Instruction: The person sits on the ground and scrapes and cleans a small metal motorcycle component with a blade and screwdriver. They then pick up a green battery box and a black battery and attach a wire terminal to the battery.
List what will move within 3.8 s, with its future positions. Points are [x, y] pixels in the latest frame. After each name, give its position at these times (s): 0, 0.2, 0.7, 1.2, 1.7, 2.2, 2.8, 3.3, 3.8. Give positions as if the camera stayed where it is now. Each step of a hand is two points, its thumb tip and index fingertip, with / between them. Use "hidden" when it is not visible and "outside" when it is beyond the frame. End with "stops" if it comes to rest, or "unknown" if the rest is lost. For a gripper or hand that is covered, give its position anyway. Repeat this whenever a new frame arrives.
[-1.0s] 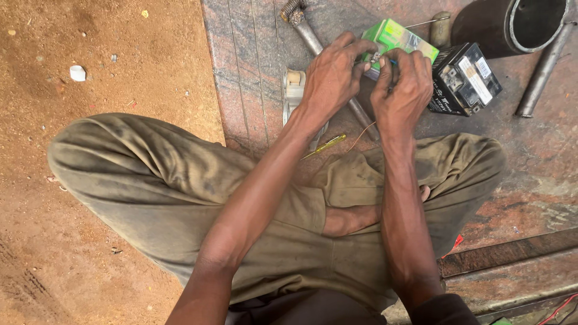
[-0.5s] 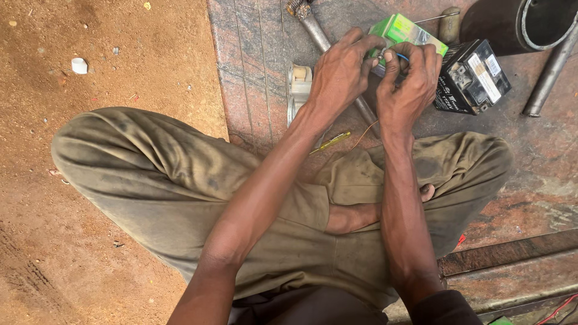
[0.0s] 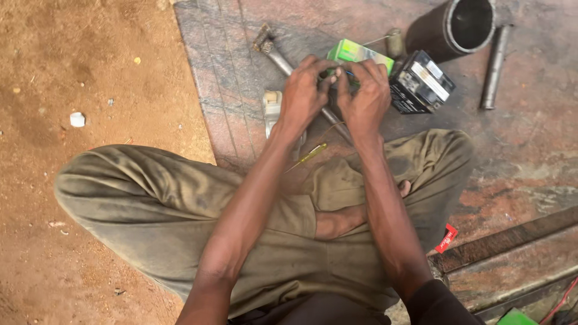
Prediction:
thin wire with blue end: [348, 74] [345, 72] [341, 74] [355, 116] [362, 119] [366, 119] [363, 112] [357, 82] [352, 76]
left hand: [330, 79]/[334, 64] [332, 79]/[334, 64] [331, 78]/[335, 64] [344, 118]/[348, 109] [352, 115]/[351, 112] [350, 113]/[348, 109] [341, 102]/[348, 94] [333, 78]/[338, 60] [333, 78]/[341, 60]
right hand: [341, 73]/[347, 65] [337, 74]/[347, 64] [354, 78]/[359, 67] [361, 119]/[365, 114] [362, 121]/[367, 116] [361, 116]/[366, 113] [358, 111]/[363, 103] [350, 82]/[352, 68] [348, 79]/[348, 66]

